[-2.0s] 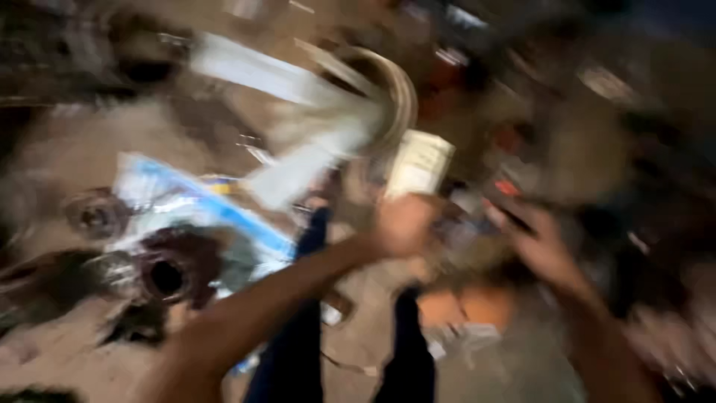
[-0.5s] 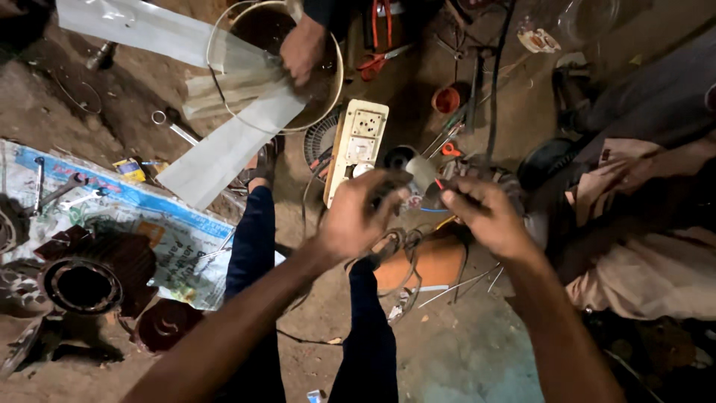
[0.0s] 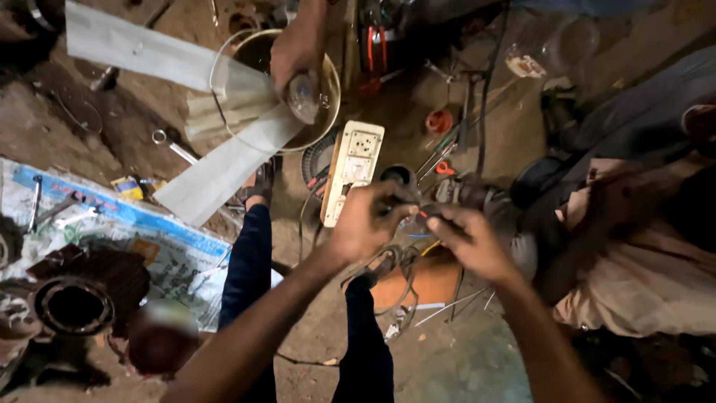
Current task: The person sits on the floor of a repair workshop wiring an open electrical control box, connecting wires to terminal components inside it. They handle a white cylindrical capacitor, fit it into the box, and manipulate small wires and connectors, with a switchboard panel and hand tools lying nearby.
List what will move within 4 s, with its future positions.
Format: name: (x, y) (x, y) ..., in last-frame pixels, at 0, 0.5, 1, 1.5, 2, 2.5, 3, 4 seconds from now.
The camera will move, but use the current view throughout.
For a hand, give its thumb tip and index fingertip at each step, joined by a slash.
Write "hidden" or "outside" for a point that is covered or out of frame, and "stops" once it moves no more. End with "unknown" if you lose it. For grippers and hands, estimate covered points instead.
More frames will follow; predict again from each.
grey cylindrical capacitor: (409, 199) (421, 204) (422, 217) (450, 216) (412, 223) hidden hidden (454, 241)
black cable with red, yellow and blue wire ends: (427, 224) (428, 230) (430, 237) (467, 196) (450, 186) hidden hidden (479, 214)
left hand: (411, 211)/(410, 203) (407, 211)/(407, 208) (412, 209)/(415, 207) (446, 213)/(455, 201) (438, 198)/(440, 192) (449, 193)/(452, 174) (470, 143)/(443, 91) (375, 195)/(354, 145)
right hand: (430, 224)/(420, 211) (430, 246)/(432, 235) (440, 254)/(437, 241) (475, 217)/(475, 206) (443, 196)/(437, 184) (453, 107)/(446, 100) (471, 119)/(457, 108) (469, 229)/(464, 212)

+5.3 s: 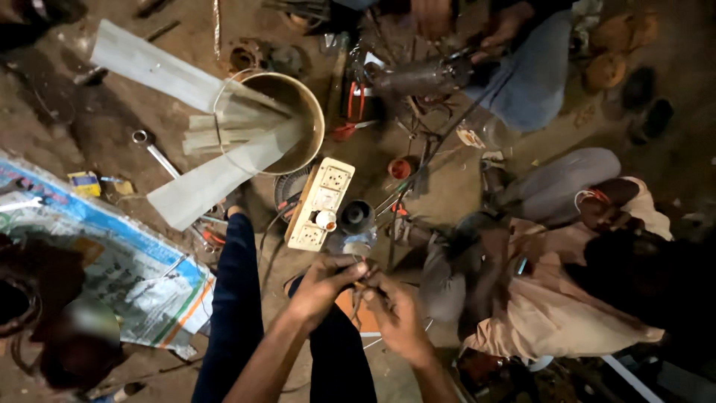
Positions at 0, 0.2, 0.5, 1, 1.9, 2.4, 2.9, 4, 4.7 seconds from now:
grey cylindrical capacitor: (358, 253) (361, 245) (366, 233) (382, 275) (394, 260) (389, 254) (388, 251) (388, 261) (357, 266)
black cable with red, yellow and blue wire ends: (369, 280) (373, 273) (366, 267) (383, 261) (418, 251) (418, 233) (417, 233) (404, 252) (382, 263)
left hand: (365, 268)/(373, 269) (363, 262)/(368, 264) (358, 249)/(362, 254) (368, 260)/(372, 266) (362, 222)/(354, 192) (384, 268)/(381, 217) (325, 225)/(310, 187) (287, 300)/(282, 280) (378, 305)/(370, 278)
right hand: (367, 291)/(363, 290) (373, 291)/(372, 291) (368, 278)/(368, 267) (389, 269)/(390, 268) (421, 261)/(424, 259) (419, 240)/(420, 237) (418, 240)/(423, 237) (407, 261)/(408, 261) (383, 277)/(389, 274)

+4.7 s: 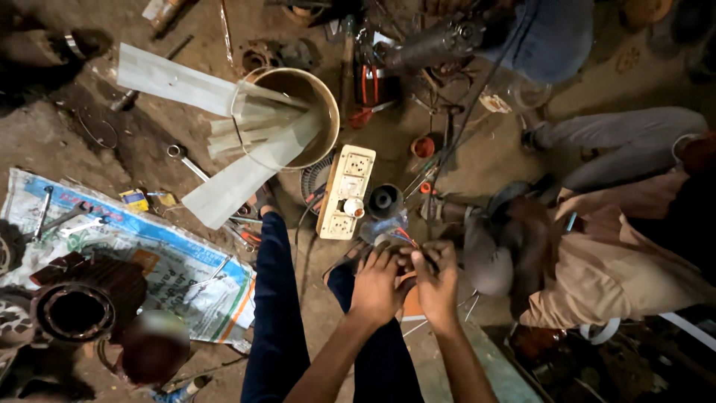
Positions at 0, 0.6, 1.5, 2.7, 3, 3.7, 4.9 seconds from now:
grey metal control box with hinged lid: hidden hidden hidden outside (114, 43) (377, 345) (330, 279)
grey cylindrical capacitor: (392, 249) (331, 253) (246, 259) stops
black cable with red, yellow and blue wire ends: (414, 241) (433, 248) (382, 190) (460, 205) (479, 216) (423, 257) (354, 222)
left hand: (415, 283)/(404, 257) (320, 259)/(322, 251) (343, 227)/(340, 210) outside (150, 169)/(112, 109) (371, 378)/(329, 359) (323, 303)/(299, 283)
right hand: (416, 254)/(423, 251) (421, 261)/(428, 253) (381, 209)/(390, 207) (458, 219)/(448, 227) (469, 223)/(444, 220) (414, 270)/(401, 268) (398, 230)/(407, 223)

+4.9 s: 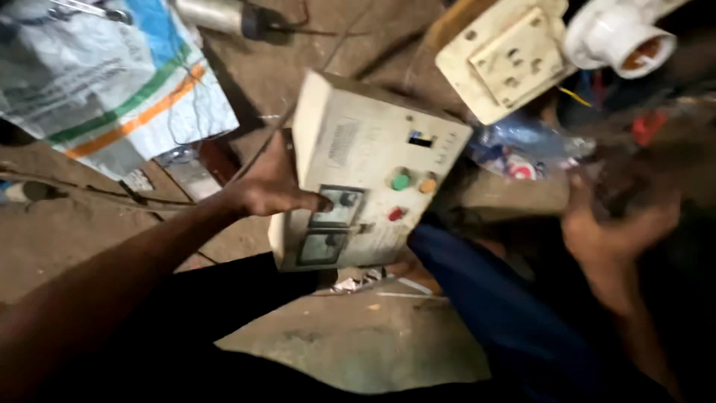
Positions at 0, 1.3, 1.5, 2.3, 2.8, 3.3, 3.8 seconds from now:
grey metal control box with hinged lid: (369, 179) (355, 168) (329, 178) (196, 127) (202, 113) (15, 276) (15, 276)
left hand: (321, 207)/(293, 141) (228, 244)/(242, 168) (210, 249)/(222, 196) outside (37, 141)/(46, 111) outside outside
right hand: (581, 173)/(611, 172) (459, 184)/(449, 184) (461, 124)/(472, 120) (442, 78)/(450, 67) (451, 84)/(460, 69) (436, 110)/(423, 101) unknown

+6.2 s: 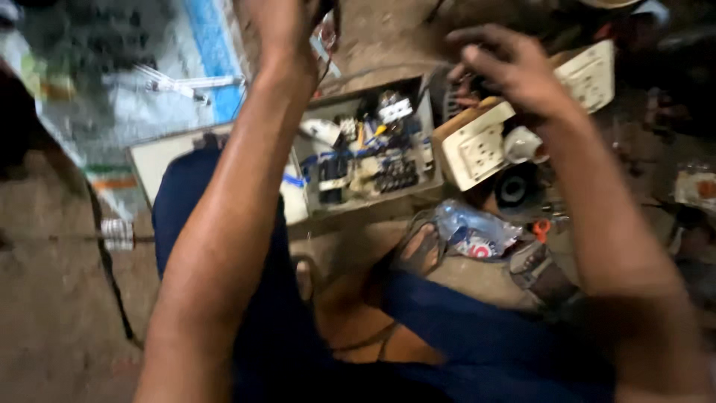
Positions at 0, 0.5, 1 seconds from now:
right hand: (470, 58)/(458, 43) (444, 51)/(440, 54) (468, 23)/(456, 35)

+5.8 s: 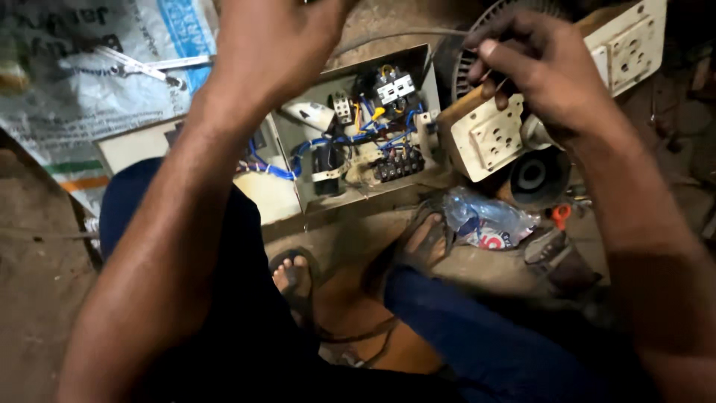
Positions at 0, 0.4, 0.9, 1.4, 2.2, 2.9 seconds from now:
grey metal control box with hinged lid: (319, 151) (319, 151) (306, 145) (265, 141) (205, 132) (281, 144)
left hand: (360, 3)/outside (305, 65)/(299, 49) (278, 89)/(281, 87) (222, 77)/(222, 75) (174, 8)/(177, 2) (250, 84)/(266, 71)
right hand: (485, 52)/(477, 49) (446, 239)/(440, 243) (402, 175)/(398, 180) (371, 178)/(363, 184) (344, 168)/(335, 182) (377, 191)/(372, 199)

